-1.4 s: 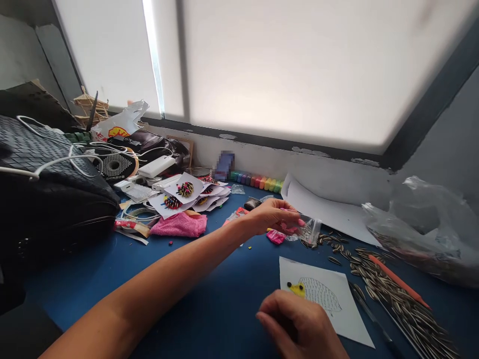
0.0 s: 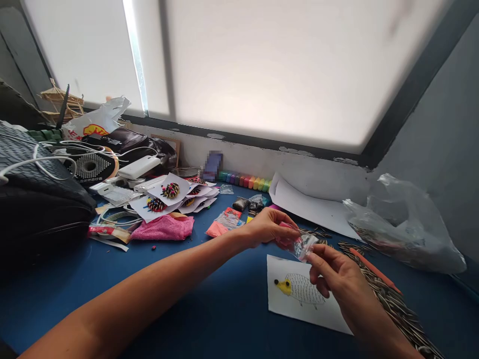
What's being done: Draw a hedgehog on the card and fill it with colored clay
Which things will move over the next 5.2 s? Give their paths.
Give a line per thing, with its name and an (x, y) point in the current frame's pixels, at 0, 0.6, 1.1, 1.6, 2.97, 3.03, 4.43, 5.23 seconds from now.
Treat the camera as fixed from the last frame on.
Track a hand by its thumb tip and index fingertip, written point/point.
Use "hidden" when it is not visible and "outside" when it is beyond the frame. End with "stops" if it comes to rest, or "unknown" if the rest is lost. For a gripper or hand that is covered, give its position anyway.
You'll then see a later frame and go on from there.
small clear bag of light pink clay: (302, 243) (301, 245) (304, 247) (303, 249) (269, 234) (270, 235) (279, 265) (281, 268)
small piece of pink clay: hidden hidden hidden hidden (315, 244) (314, 246) (317, 264) (323, 265)
left hand: (313, 237)/(300, 234) (310, 236)/(307, 238) (307, 242)/(305, 241) (316, 246)/(300, 243) (282, 227)/(290, 234) (296, 231)/(298, 241) (329, 267)/(313, 272) (331, 270)/(315, 274)
right hand: (303, 249)/(303, 257) (309, 250)/(310, 253) (311, 252)/(308, 256) (310, 247)/(305, 255) (312, 247)/(311, 244) (310, 248)/(309, 245) (319, 273)/(313, 265) (321, 272)/(318, 266)

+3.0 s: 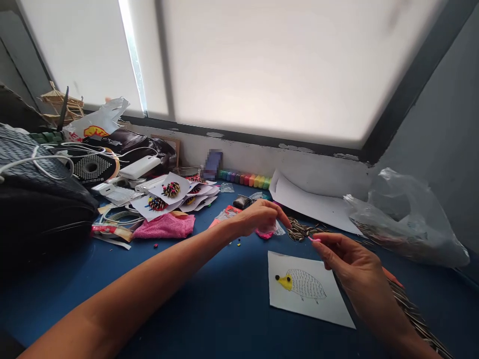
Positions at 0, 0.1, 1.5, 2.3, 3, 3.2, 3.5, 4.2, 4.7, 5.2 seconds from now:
small clear bag of light pink clay: (269, 230) (270, 231) (280, 261) (282, 264) (285, 265) (290, 270) (277, 243) (266, 243) stops
small piece of pink clay: (316, 239) (315, 241) (318, 259) (324, 260) hidden hidden hidden (321, 268) (318, 265) (322, 266)
left hand: (283, 223)/(291, 230) (297, 227)/(298, 237) (329, 261)/(313, 268) (332, 265)/(316, 269) (336, 270)/(317, 270) (337, 271)/(321, 272) (311, 238)/(304, 244) (292, 233)/(289, 239) (292, 235)/(287, 239) (291, 238)/(287, 242)
right hand: (312, 242)/(311, 240) (310, 244)/(309, 241) (320, 268)/(314, 261) (322, 267)/(318, 261) (326, 271)/(323, 268) (326, 273)/(327, 280) (345, 254)/(343, 252) (318, 268)/(320, 280) (318, 268)/(316, 274) (320, 272)/(321, 277)

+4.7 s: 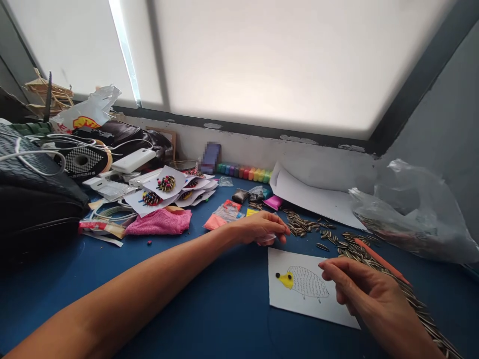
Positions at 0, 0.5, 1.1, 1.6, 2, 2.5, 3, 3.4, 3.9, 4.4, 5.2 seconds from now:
small clear bag of light pink clay: (266, 240) (266, 241) (269, 243) (270, 244) (271, 244) (271, 244) (271, 247) stops
small piece of pink clay: (323, 263) (327, 264) (325, 294) (320, 296) (318, 298) (318, 297) (320, 301) (316, 297) (319, 300) stops
left hand: (294, 230)/(288, 235) (293, 234)/(289, 238) (289, 235)/(288, 240) (286, 237)/(289, 242) (287, 238)/(289, 243) (288, 239)/(288, 244) (287, 241)/(287, 246) (286, 242)/(288, 247) stops
right hand: (322, 266)/(320, 273) (324, 271)/(325, 275) (331, 305)/(325, 298) (324, 300)/(321, 302) (323, 301)/(318, 301) (325, 307)/(317, 303) (333, 320)/(319, 296) (330, 314)/(315, 296) (326, 311)/(323, 310) (320, 300)/(326, 311) (324, 315)/(331, 329)

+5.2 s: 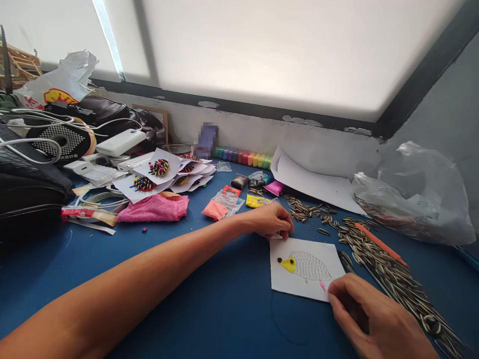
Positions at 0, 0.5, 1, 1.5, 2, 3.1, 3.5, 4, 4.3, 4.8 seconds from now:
small clear bag of light pink clay: (275, 236) (275, 237) (275, 237) (274, 236) (275, 237) (274, 235) (281, 232) (288, 236) (287, 240) (291, 247)
left hand: (288, 230)/(292, 235) (288, 230)/(292, 236) (289, 230)/(292, 236) (290, 231)/(292, 236) (289, 230)/(291, 235) (290, 230)/(292, 233) (312, 228)/(309, 232) (332, 232)/(322, 238) (337, 238)/(320, 244) (338, 245)/(327, 252)
right hand: (328, 298)/(334, 310) (343, 284)/(338, 280) (344, 275)/(332, 293) (316, 262)/(322, 281) (344, 260)/(349, 278) (337, 258)/(337, 267) (334, 256)/(333, 263) (326, 238)/(322, 235) (321, 238)/(318, 242) (327, 245)/(322, 250)

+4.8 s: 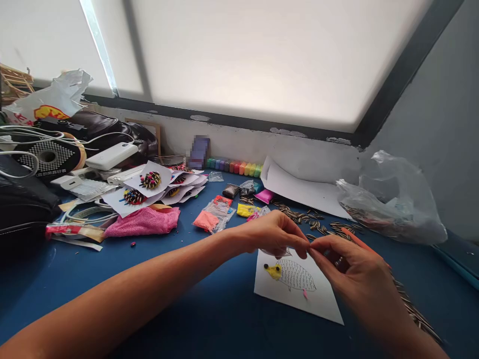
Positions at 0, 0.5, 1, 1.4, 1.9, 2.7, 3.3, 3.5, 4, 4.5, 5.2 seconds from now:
small clear bag of light pink clay: (277, 253) (278, 254) (278, 249) (260, 217) (253, 213) (269, 230) (279, 254) (281, 256) (281, 265) (279, 269) (270, 237)
left hand: (319, 249)/(310, 256) (318, 252)/(311, 256) (301, 244)/(305, 245) (274, 207)/(275, 211) (270, 205)/(271, 205) (299, 221)/(294, 229) (328, 254)/(306, 253) (328, 253)/(307, 255) (341, 263)/(307, 267) (346, 276)/(309, 271) (314, 214)/(292, 225)
right hand: (310, 250)/(307, 254) (311, 252)/(305, 254) (325, 241)/(330, 243) (313, 250)/(313, 258) (310, 256)/(309, 264) (318, 242)/(322, 272) (312, 254)/(302, 249) (309, 255)/(305, 253) (315, 258)/(316, 262) (307, 264)/(313, 243) (319, 255)/(319, 263)

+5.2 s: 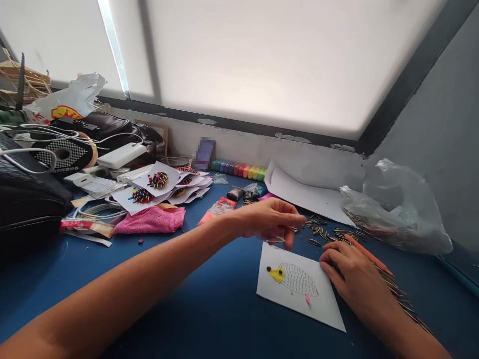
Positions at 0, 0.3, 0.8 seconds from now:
left hand: (319, 219)/(296, 229) (323, 225)/(297, 232) (323, 234)/(301, 243)

